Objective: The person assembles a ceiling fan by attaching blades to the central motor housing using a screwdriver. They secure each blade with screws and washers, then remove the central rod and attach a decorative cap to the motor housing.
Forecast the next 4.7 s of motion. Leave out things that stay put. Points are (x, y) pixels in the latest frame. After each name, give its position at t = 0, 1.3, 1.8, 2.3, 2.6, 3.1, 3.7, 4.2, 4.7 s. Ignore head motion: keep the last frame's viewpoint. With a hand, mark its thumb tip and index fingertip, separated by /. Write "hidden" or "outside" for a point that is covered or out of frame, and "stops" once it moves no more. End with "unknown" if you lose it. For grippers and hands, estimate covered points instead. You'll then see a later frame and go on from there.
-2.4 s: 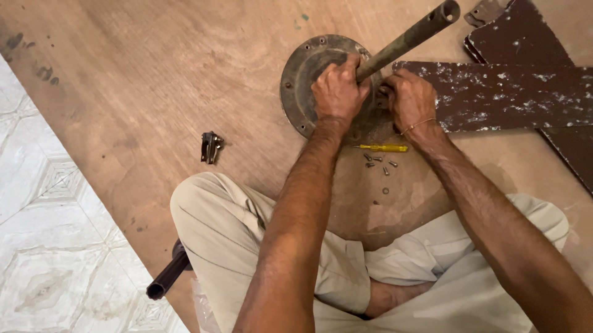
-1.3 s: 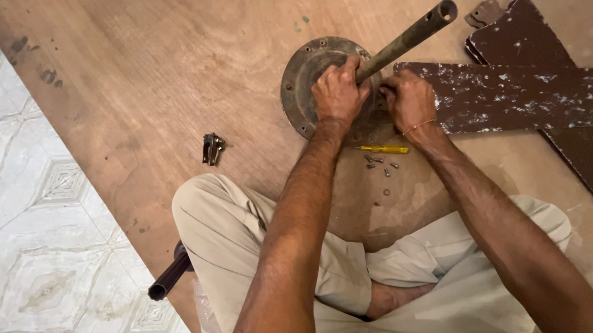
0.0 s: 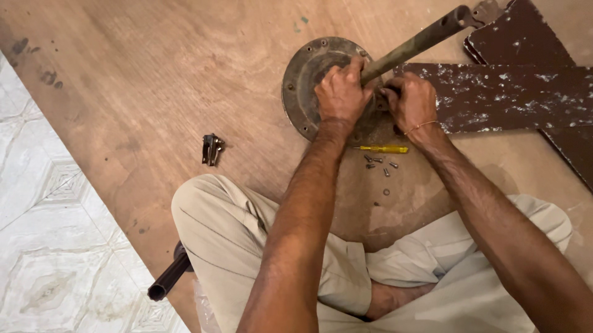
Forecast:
small silver screw: (383, 91) (384, 92) (382, 94) (382, 93) (383, 92) (383, 90) (409, 111) (407, 120) (405, 131)
right hand: (384, 90)/(386, 81) (386, 91)/(389, 85) (385, 95)/(387, 86) (398, 95)/(386, 85) (392, 95)/(390, 81) (394, 90)/(387, 83) (395, 106)/(398, 95) (385, 126)/(401, 118) (404, 131)/(407, 120)

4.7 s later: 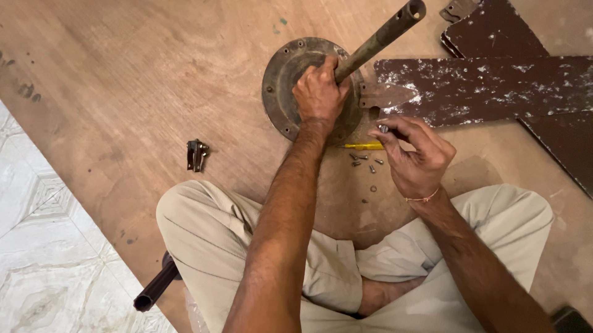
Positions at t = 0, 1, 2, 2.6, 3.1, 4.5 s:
brown paint-flecked fan blade: (485, 90) (485, 90) (485, 90) (485, 90) (485, 90) (537, 102)
small silver screw: (383, 129) (383, 130) (378, 145) (381, 152) (383, 157) (383, 157)
left hand: (344, 77)/(334, 62) (343, 77)/(333, 60) (346, 80)/(332, 60) (347, 78)/(333, 58) (345, 78)/(333, 56) (347, 53)/(332, 53)
right hand: (380, 129)/(383, 118) (390, 133)/(379, 125) (380, 148)/(376, 142) (365, 159)/(361, 153) (381, 135)/(382, 130) (447, 104)/(451, 74)

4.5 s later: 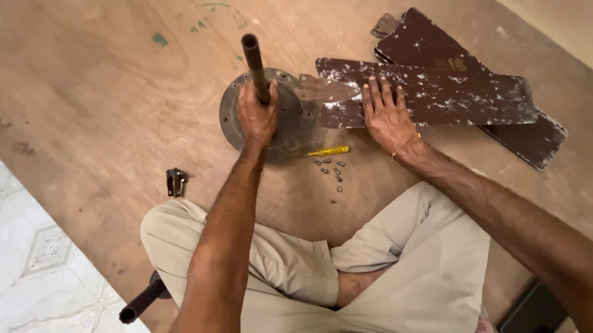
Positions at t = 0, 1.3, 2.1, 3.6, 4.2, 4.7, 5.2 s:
brown paint-flecked fan blade: (422, 95) (479, 95) (497, 112) (490, 101) (480, 94) (470, 92) (469, 87)
left hand: (275, 84)/(265, 86) (294, 88)/(301, 73) (331, 92)/(339, 92) (377, 73)/(374, 68) (385, 51)/(383, 43) (388, 53)/(384, 41) (391, 69)/(388, 58)
right hand: (374, 112)/(369, 86) (412, 126)/(399, 103) (441, 62)/(439, 22) (447, 127)/(452, 64) (437, 106)/(447, 58) (431, 105)/(443, 58) (418, 104)/(432, 50)

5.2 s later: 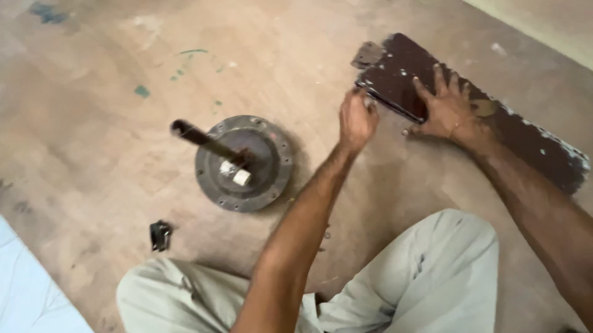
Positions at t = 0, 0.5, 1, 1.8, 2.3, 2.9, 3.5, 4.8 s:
round fan motor housing with rod: (244, 163) (260, 177) (252, 177) (255, 163) (252, 162) (271, 171) (284, 158) (236, 164)
brown paint-flecked fan blade: (466, 113) (437, 126) stops
left hand: (371, 104)/(367, 93) (225, 191)/(204, 178) (208, 176)/(213, 170) (195, 159)/(201, 156) (193, 157)/(203, 154) (204, 173)/(215, 171) (200, 170)/(221, 166) (210, 166)/(184, 148)
right hand: (409, 137)/(416, 77) (275, 178)/(270, 160) (266, 183)/(254, 167) (261, 169)/(268, 168) (257, 171)/(259, 176) (274, 179)/(281, 192) (259, 165)/(289, 169) (252, 179)/(244, 163)

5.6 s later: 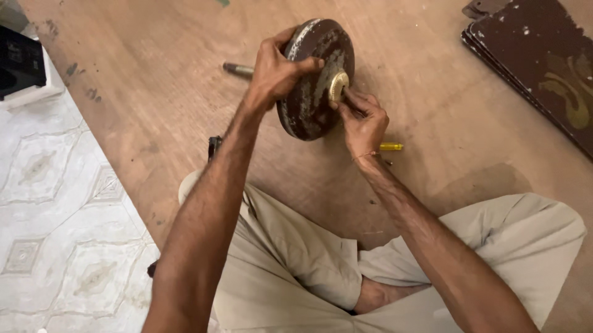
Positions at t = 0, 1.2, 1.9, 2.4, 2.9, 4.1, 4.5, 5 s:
round fan motor housing with rod: (315, 80) (336, 64) (324, 67) stops
yellow screwdriver: (388, 147) (388, 147) (377, 142) (376, 111) (359, 108) (357, 112) (356, 106) (363, 110)
left hand: (317, 66)/(304, 30) (353, 65)/(346, 5) (343, 70)/(344, 25) (349, 104)/(350, 75) (347, 86)/(344, 69) (350, 92)/(341, 74) stops
right hand: (338, 105)/(347, 88) (335, 106)/(356, 86) (383, 154)/(378, 144) (375, 130)/(378, 125) (351, 123)/(353, 109) (351, 110)/(348, 120) (350, 109)/(346, 118) (349, 117)/(353, 103)

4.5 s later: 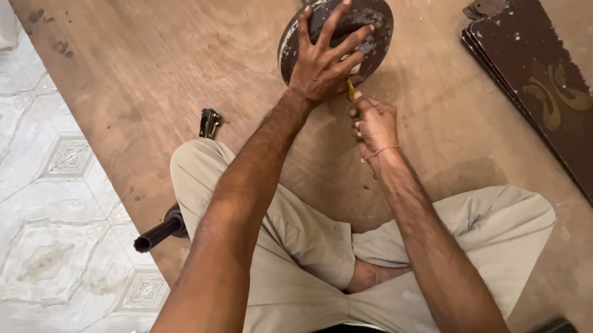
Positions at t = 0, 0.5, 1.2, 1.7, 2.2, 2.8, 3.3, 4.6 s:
yellow screwdriver: (352, 93) (360, 97) (362, 92) (363, 93) (363, 95) (364, 91) stops
right hand: (357, 93)/(352, 101) (358, 101)/(363, 87) (358, 102)/(366, 92) (363, 95)/(368, 83) (368, 97)/(366, 93) (360, 96)/(369, 90) (367, 89)/(366, 87) (372, 98)/(366, 97)

